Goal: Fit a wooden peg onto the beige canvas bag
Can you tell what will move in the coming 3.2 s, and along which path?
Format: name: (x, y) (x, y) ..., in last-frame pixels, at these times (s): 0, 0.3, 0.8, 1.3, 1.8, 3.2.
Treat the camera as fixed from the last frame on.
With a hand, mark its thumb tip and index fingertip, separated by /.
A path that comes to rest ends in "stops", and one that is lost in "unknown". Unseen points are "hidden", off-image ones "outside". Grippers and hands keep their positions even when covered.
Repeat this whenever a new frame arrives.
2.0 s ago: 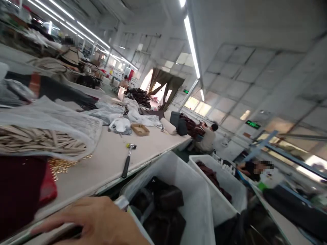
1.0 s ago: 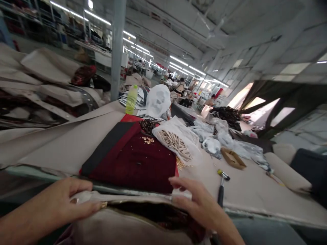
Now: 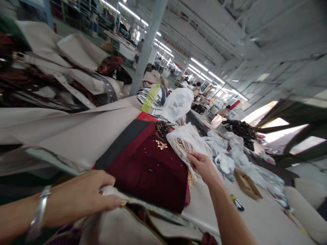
beige canvas bag: (138, 228) outside outside outside outside (157, 233)
beige peg with gold ring: (187, 154) (154, 212) (144, 234) (161, 225) (156, 229) hidden
yellow-tipped mallet with black handle: (236, 206) (236, 206) (236, 206) (236, 206) (236, 206) (234, 216)
left hand: (119, 202)/(101, 206) (118, 209)/(93, 219) (120, 226)/(93, 228) (114, 218)/(86, 222) (120, 209)/(94, 213) (158, 205)/(166, 187)
right hand: (186, 154)/(185, 156) (166, 220)/(163, 208) (151, 239)/(152, 228) (170, 230)/(170, 223) (153, 234)/(150, 226) (234, 237)/(237, 228)

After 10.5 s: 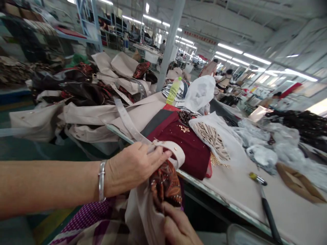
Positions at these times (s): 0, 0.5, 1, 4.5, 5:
beige canvas bag: (151, 201) (135, 196) (140, 196) hidden (167, 196)
beige peg with gold ring: hidden hidden hidden (217, 142) (199, 167)
left hand: (154, 163)/(167, 154) (117, 157)/(124, 151) (126, 185)/(125, 185) unknown
right hand: (160, 227)/(157, 210) (154, 212)/(152, 191) (138, 228)/(130, 227) (214, 137)/(216, 143) (190, 167)/(189, 166)

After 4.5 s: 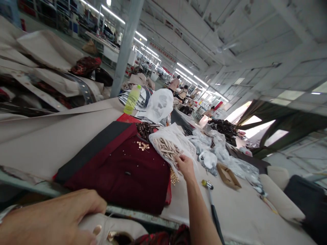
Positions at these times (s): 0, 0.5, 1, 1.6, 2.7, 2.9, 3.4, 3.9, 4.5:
beige peg with gold ring: (176, 159) (147, 235) outside outside (102, 228) (103, 232) outside outside outside
right hand: (174, 154)/(175, 161) (133, 243)/(134, 233) outside outside outside/(88, 221) (98, 235)/(101, 240) outside outside outside

